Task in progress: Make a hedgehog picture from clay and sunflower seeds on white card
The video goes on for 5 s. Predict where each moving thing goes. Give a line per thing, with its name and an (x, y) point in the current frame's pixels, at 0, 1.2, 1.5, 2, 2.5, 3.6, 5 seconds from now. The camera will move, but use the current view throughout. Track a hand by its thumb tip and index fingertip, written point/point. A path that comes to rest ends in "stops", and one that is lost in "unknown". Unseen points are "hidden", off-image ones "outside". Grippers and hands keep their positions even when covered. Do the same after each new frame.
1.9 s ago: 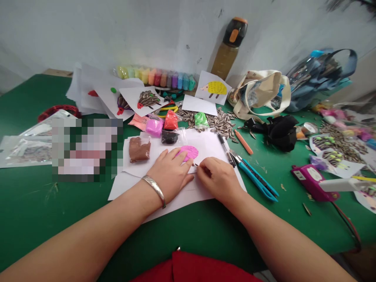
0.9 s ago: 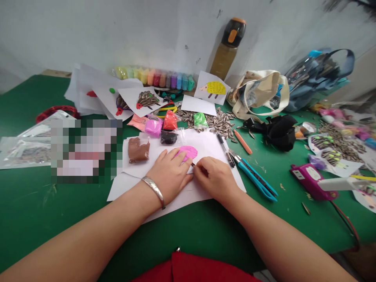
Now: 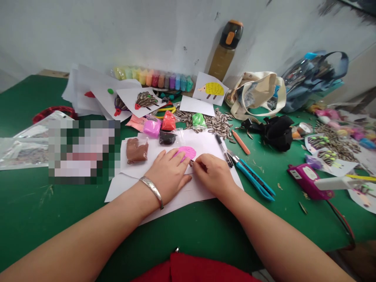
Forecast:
right hand: (195, 163)/(197, 170) (194, 163)/(195, 169) (198, 164)/(199, 169) (197, 168)/(200, 175) stops

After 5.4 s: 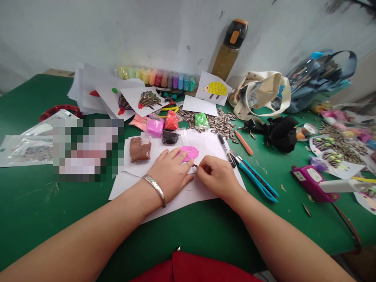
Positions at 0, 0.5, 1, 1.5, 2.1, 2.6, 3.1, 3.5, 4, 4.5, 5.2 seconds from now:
brown clay bag: (140, 149) (140, 149) (140, 149) (140, 149) (140, 149) (140, 149) (142, 142) (143, 147) (147, 156) (165, 163) (171, 169)
white card with pink clay hedgehog: (189, 154) (189, 154) (189, 154) (189, 154) (187, 155) (182, 154) (179, 155) stops
left hand: (192, 174)/(193, 161) (192, 174)/(193, 162) (192, 174)/(195, 160) (185, 164)/(189, 157) (180, 171)/(178, 166) (173, 150)/(175, 147) (150, 148)/(143, 147) (146, 148)/(150, 124) (146, 139)/(155, 122) (175, 154)/(178, 136) (181, 154)/(182, 138)
right hand: (201, 169)/(203, 174) (200, 169)/(203, 174) (203, 165)/(203, 170) (201, 167)/(202, 172) (202, 161)/(201, 164) (201, 163)/(199, 165) (202, 162)/(199, 165) (205, 160)/(200, 160) (183, 153)/(177, 150) (177, 155)/(177, 157) (180, 157)/(186, 158)

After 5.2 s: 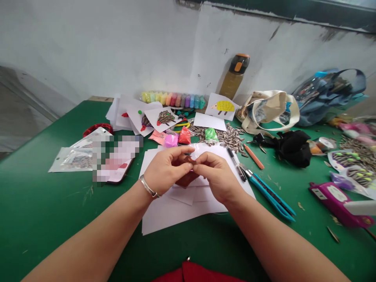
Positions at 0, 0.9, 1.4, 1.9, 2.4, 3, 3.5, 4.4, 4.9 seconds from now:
brown clay bag: (187, 177) (186, 181) (188, 178) (187, 183) (191, 188) (191, 183) (177, 153) (171, 154) (171, 154)
small brown clay piece: hidden hidden hidden hidden hidden hidden (212, 154) (202, 165) (202, 162)
left hand: (195, 165)/(195, 151) (194, 167)/(192, 172) (195, 165)/(192, 167) (194, 171)/(196, 177) (196, 179)/(197, 187) (193, 174)/(192, 182) (180, 153)/(178, 155) (190, 160)/(193, 162) (191, 164)/(192, 168)
right hand: (194, 168)/(199, 168) (193, 170)/(197, 170) (193, 170)/(198, 170) (198, 174)/(193, 171) (206, 180)/(202, 185) (204, 176)/(202, 180) (214, 156)/(211, 156) (205, 165)/(201, 161) (203, 163)/(201, 164)

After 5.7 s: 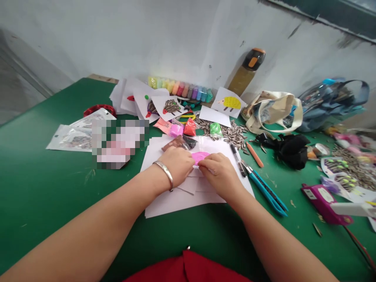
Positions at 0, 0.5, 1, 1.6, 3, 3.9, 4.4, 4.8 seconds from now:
right hand: (201, 166)/(196, 168) (201, 171)/(195, 171) (212, 171)/(199, 170) (210, 176)/(199, 175) (212, 178)/(200, 173) (209, 179)/(203, 177) (211, 176)/(202, 173) (222, 161)/(216, 160)

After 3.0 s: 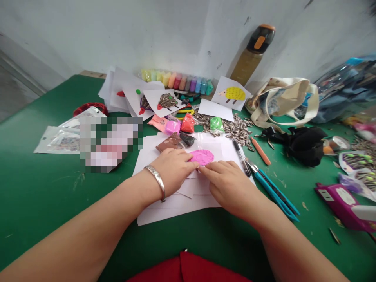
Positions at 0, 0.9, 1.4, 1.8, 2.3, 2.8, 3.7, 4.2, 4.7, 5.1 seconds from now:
single sunflower seed: hidden hidden hidden (209, 167) (208, 166) (198, 166) (191, 167) (191, 169) (193, 168) (194, 167)
left hand: (189, 170)/(196, 169) (193, 172)/(193, 173) (190, 170)/(188, 176) (189, 168)/(186, 174) (189, 167)/(184, 175) (190, 169)/(186, 168) stops
right hand: (211, 179)/(199, 174) (208, 180)/(202, 178) (209, 177)/(200, 175) (223, 160)/(216, 160) (215, 166)/(212, 170) (203, 168)/(196, 167) (198, 169)/(192, 170) (199, 171)/(192, 173) (199, 173)/(192, 177) (200, 168)/(196, 173)

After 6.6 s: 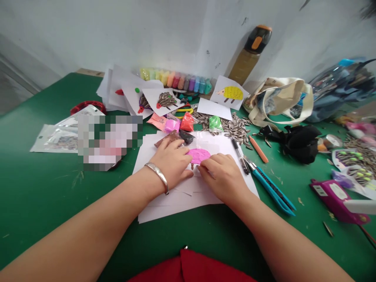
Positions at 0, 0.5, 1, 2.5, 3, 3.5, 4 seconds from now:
right hand: (202, 166)/(204, 173) (201, 166)/(206, 175) (198, 166)/(201, 175) (199, 169)/(203, 180) (198, 171)/(202, 181) (199, 171)/(203, 181) (199, 167)/(202, 176)

